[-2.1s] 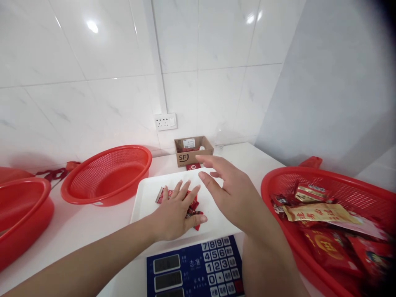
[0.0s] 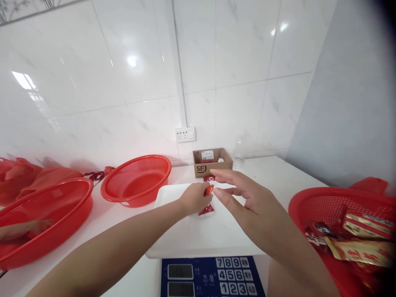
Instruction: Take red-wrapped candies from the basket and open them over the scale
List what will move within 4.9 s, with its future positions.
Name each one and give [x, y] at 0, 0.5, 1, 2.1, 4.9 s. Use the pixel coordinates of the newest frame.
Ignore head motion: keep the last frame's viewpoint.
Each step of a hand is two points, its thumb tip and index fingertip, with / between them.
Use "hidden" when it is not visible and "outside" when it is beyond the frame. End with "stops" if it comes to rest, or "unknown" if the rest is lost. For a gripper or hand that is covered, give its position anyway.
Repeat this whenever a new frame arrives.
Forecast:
small orange-red candy with gold lettering: [209, 190] [154, 150] hidden hidden hidden
small orange-red candy with gold lettering: hidden [187, 206] [187, 206] [153, 182] hidden
small red and white candy: hidden [157, 168] [145, 184] stops
left hand: [217, 193]/[216, 191] [161, 156]/[157, 154] [190, 204]/[195, 195] [161, 170]/[159, 165] unknown
right hand: [216, 186]/[208, 171] [218, 186]/[210, 172] [217, 186]/[209, 172] [214, 190]/[206, 176] [392, 242]/[390, 237]

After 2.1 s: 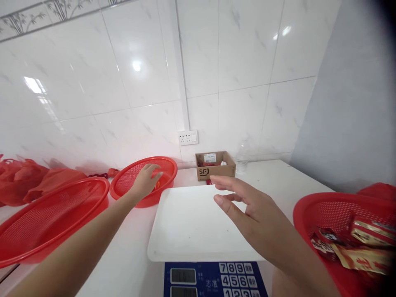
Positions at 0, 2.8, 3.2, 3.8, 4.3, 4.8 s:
long pink floral snack packet: hidden outside [344, 229] [370, 207] [202, 208] [207, 204]
right hand: [218, 193]/[209, 179] outside [327, 231]/[326, 228] [326, 204]/[321, 202] [185, 223]/[191, 215] [186, 212]/[194, 208]

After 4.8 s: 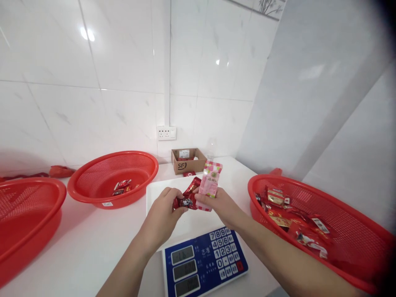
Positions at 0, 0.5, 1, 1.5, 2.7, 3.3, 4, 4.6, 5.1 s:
long pink floral snack packet: [209, 186] [262, 169] [247, 166] [239, 167] [239, 173] [241, 171] [239, 174] [240, 173] [250, 166]
small dark red and black candy: [184, 202] [180, 188] [188, 190] [184, 185] stops
shiny red candy with gold emblem: [194, 186] [220, 165] [212, 167] [208, 171] [195, 193] [195, 191] [190, 186] [193, 191] [195, 214]
red candy packet with green flowers: [194, 202] [218, 184] [212, 183] [209, 185] [211, 194] [212, 191] [215, 195] [216, 194] [216, 179]
left hand: [183, 205]/[184, 204] [185, 192]/[183, 188] [186, 193]/[183, 183] [182, 197]/[182, 188] [194, 192]/[196, 202] [189, 191]/[194, 196] [189, 197]/[185, 180] [193, 194]/[195, 190] [191, 218]/[193, 220]
right hand: [194, 195]/[194, 193] [221, 174]/[221, 172] [214, 174]/[214, 175] [208, 180]/[207, 180] [210, 194]/[206, 190] [213, 187]/[207, 183] [219, 193]/[207, 184] [218, 193]/[206, 182] [218, 174]/[212, 168]

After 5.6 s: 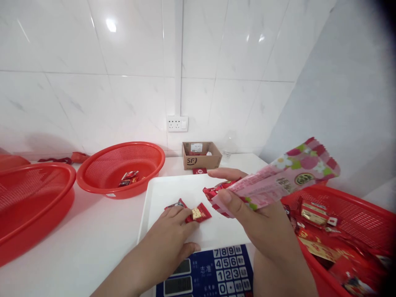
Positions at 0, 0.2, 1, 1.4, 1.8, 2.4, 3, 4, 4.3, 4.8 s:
long pink floral snack packet: [277, 180] [272, 181] [260, 192] [261, 189] [219, 229] [222, 214] [224, 226] [226, 236] [231, 250] [233, 251]
shiny red candy with gold emblem: [198, 214] [195, 205] hidden hidden hidden hidden hidden [184, 204] stops
red candy packet with green flowers: [217, 191] [216, 192] [193, 212] [189, 210] [185, 212] [184, 219] [177, 218] [172, 217] [177, 224] [182, 223]
left hand: [197, 247]/[202, 234] [197, 235]/[198, 215] [191, 209]/[205, 217] [177, 206]/[188, 210] [198, 223]/[190, 206] [179, 224]/[195, 208] [182, 213]/[172, 188] [187, 219]/[198, 215] [194, 235]/[192, 249] [189, 224]/[196, 215]
right hand: [214, 188]/[213, 178] [214, 187]/[212, 179] [207, 195]/[198, 191] [213, 190]/[204, 185] [201, 207]/[200, 213] [195, 198]/[192, 192] [190, 213]/[191, 181] [187, 215]/[186, 204] [178, 240]/[193, 232] [186, 241]/[183, 212]

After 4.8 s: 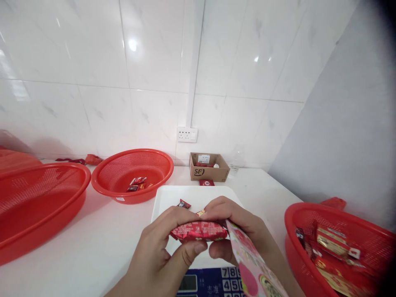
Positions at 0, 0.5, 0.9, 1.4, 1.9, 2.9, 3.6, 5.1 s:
long pink floral snack packet: [251, 262] [252, 266] [249, 261] [256, 226] [223, 244] [218, 264] [214, 253] [307, 210]
red candy packet with green flowers: [199, 231] [203, 238] [196, 232] [202, 232] [191, 230] [195, 225] [193, 220] [194, 232]
left hand: [205, 233]/[211, 224] [202, 240]/[208, 230] [199, 232]/[198, 237] [212, 234]/[212, 231] [203, 235]/[201, 235] [190, 217]/[191, 243] [189, 205]/[190, 223] [196, 234]/[203, 228]
right hand: [204, 248]/[200, 220] [199, 259]/[200, 233] [196, 250]/[198, 233] [209, 210]/[209, 223] [190, 244]/[196, 231] [182, 247]/[189, 251] [179, 227]/[195, 244] [255, 180]/[242, 193]

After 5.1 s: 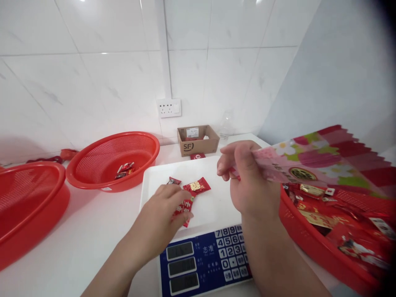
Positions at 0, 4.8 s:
long pink floral snack packet: [303, 165] [197, 175]
red candy packet with green flowers: [184, 207] [175, 194]
right hand: [239, 141]/[226, 161] [281, 198]/[281, 192]

